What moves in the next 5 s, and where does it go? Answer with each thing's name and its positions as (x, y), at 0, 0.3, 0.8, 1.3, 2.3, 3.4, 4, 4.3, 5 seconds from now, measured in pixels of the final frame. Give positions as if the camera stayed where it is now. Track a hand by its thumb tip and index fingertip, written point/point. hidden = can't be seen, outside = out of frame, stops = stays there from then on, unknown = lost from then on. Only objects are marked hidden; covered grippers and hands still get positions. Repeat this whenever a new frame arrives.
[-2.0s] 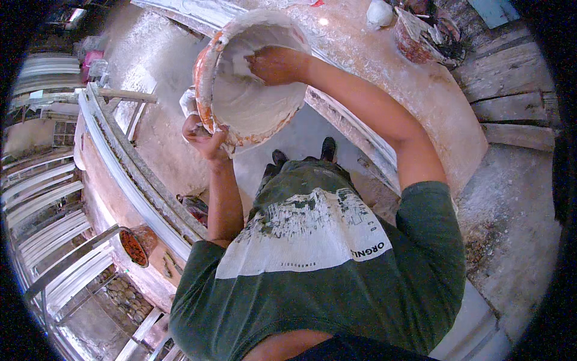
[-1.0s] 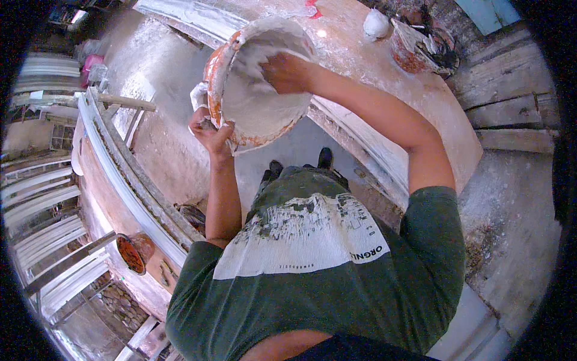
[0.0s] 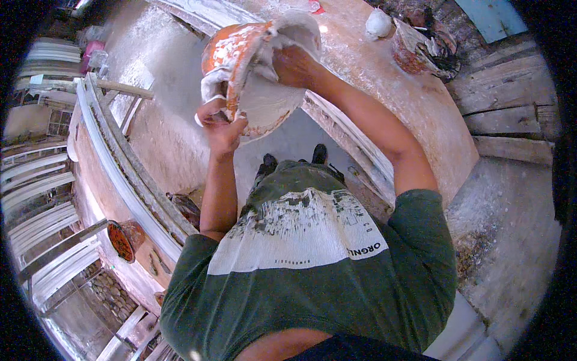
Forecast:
orange plaster bucket: (257, 74) (288, 60) (267, 78) (211, 54) (141, 5) outside stops
clear plastic scraper sheet: (300, 5) (300, 5) (300, 5) (300, 5) (300, 5) (300, 5) (300, 5) (293, 3) outside
left hand: (241, 117)/(214, 105) (295, 119)/(292, 102) (265, 117)/(252, 102) (202, 73)/(191, 64) (125, 25)/(123, 22) outside outside outside outside
right hand: (270, 78)/(268, 65) (263, 100)/(251, 95) (256, 84)/(243, 89) (234, 40)/(233, 42) (210, 13)/(217, 10) (213, 12)/(217, 10) (325, 37)/(336, 41) (323, 30)/(331, 33) outside

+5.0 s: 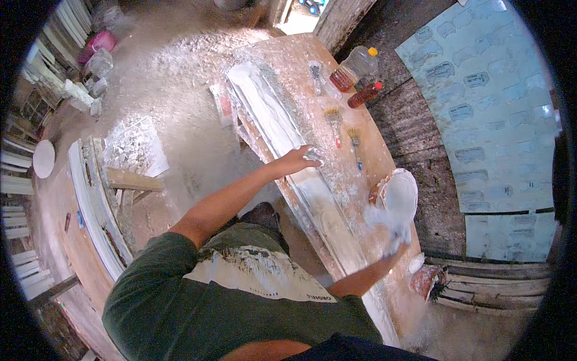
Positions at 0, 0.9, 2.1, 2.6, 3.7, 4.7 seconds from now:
clear plastic scraper sheet: (386, 222) (251, 28) (241, 55) (247, 59) (311, 167) (373, 293)
left hand: (321, 164)/(316, 151) (234, 45)/(228, 46) (231, 68)/(227, 69) (231, 76)/(231, 76) (288, 167)/(287, 166) (351, 278)/(350, 275)
right hand: (385, 213)/(383, 211) (252, 70)/(253, 64) (264, 73)/(263, 69) (266, 80)/(266, 72) (319, 161)/(319, 154) (372, 262)/(372, 255)

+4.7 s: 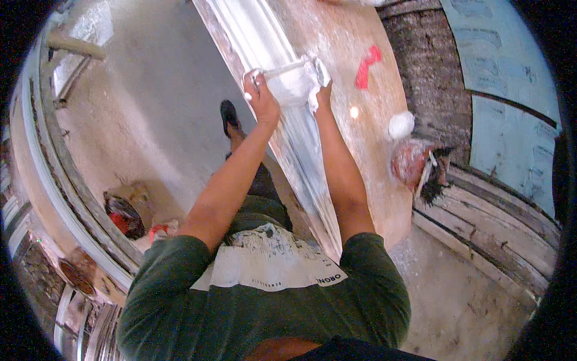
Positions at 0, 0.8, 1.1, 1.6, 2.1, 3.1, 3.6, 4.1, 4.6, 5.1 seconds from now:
clear plastic scraper sheet: (288, 81) (333, 193) (343, 212) (350, 240) (353, 256) (359, 256) (382, 243) (304, 159) (75, 69) (50, 47)
left hand: (259, 74)/(260, 72) (314, 198)/(313, 193) (326, 219)/(326, 214) (336, 247)/(335, 242) (342, 262)/(340, 257) (350, 263)/(349, 260) (360, 249)/(363, 241) (264, 171)/(286, 163) (72, 92)/(82, 74) (47, 62)/(52, 50)
right hand: (310, 65)/(311, 55) (346, 178)/(348, 167) (354, 202)/(357, 192) (362, 230)/(363, 221) (368, 247)/(369, 238) (367, 249)/(362, 246) (346, 236)/(350, 229) (327, 191)/(329, 183) (235, 68)/(238, 72) outside

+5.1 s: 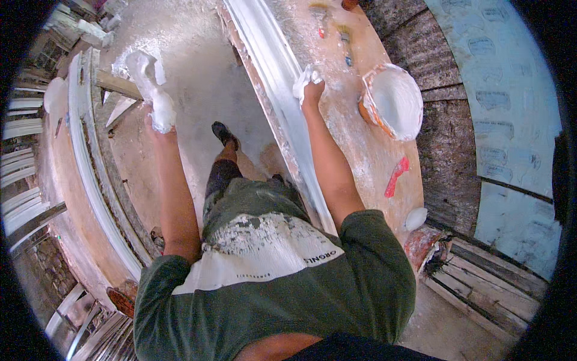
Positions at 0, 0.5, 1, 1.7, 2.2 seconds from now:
clear plastic scraper sheet: (151, 88) (141, 23) outside outside outside
left hand: (146, 106)/(154, 94) (131, 34)/(139, 26) outside outside outside
right hand: (309, 73)/(311, 74) (282, 22)/(286, 27) outside outside outside

